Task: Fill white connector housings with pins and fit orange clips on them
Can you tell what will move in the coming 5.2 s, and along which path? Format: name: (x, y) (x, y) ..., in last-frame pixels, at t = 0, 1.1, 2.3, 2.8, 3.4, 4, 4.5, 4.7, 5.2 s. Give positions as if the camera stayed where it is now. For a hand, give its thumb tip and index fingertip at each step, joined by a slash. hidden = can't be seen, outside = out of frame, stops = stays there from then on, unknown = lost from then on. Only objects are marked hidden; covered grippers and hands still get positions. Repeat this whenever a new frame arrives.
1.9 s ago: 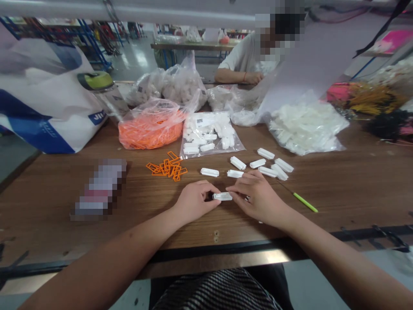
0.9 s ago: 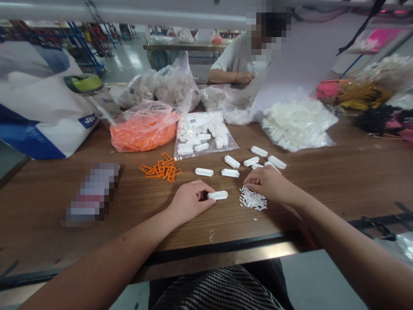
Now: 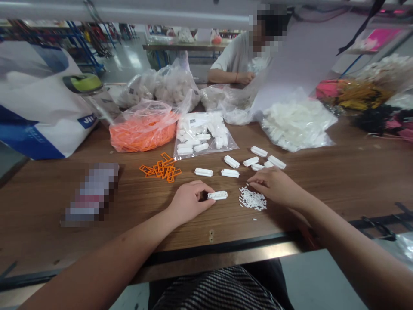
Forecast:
right hand: (251, 183)/(249, 188) (252, 180)/(249, 184) (221, 194)/(223, 200) (221, 193)/(222, 199) (225, 189)/(223, 194) (249, 183)/(248, 188) (252, 180)/(253, 187) (252, 179)/(252, 186) (250, 182)/(250, 187)

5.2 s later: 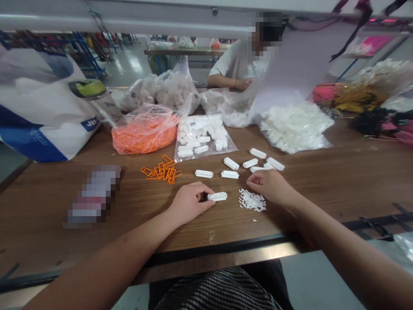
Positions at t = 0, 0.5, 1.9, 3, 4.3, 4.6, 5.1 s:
right hand: (250, 183)/(249, 188) (223, 195)/(224, 198) (245, 187)/(245, 191) (246, 187)/(244, 192) (249, 190)/(249, 193) (229, 194)/(230, 198) (224, 194)/(224, 197)

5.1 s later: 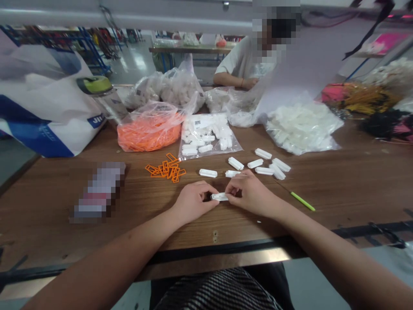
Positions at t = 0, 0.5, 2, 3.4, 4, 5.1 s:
right hand: (227, 194)/(228, 197) (230, 197)/(230, 202) (252, 189)/(251, 192) (255, 183)/(252, 188) (251, 186)/(252, 192) (231, 193)/(232, 199)

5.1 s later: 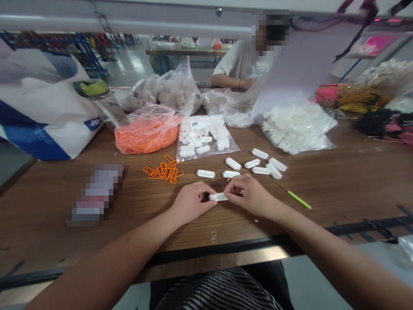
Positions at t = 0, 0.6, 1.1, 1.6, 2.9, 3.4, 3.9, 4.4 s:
right hand: (229, 193)/(230, 199) (229, 193)/(227, 199) (232, 194)/(229, 200) (253, 188)/(252, 193) (229, 199)/(229, 202) (232, 177)/(233, 185) (240, 180)/(238, 186) (236, 180)/(231, 186)

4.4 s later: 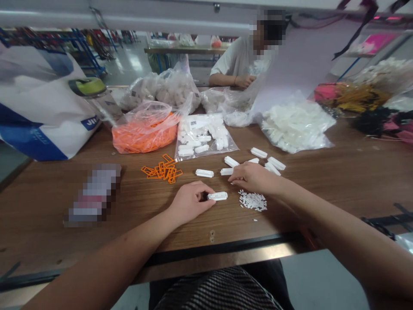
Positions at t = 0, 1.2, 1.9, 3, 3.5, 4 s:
right hand: (235, 180)/(230, 185) (223, 194)/(225, 198) (227, 195)/(224, 201) (246, 187)/(249, 196) (228, 192)/(230, 198) (239, 185)/(240, 191)

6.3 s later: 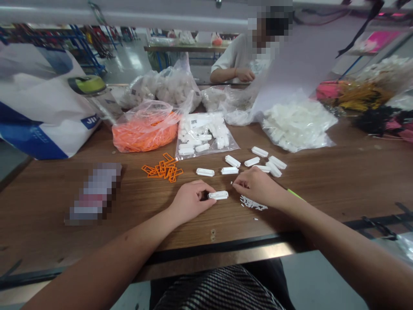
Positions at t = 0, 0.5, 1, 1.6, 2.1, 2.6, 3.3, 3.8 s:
right hand: (237, 184)/(238, 191) (235, 180)/(236, 187) (235, 181)/(235, 188) (228, 192)/(229, 196) (229, 193)/(226, 198) (241, 186)/(240, 191) (242, 185)/(246, 191) (243, 185)/(245, 192)

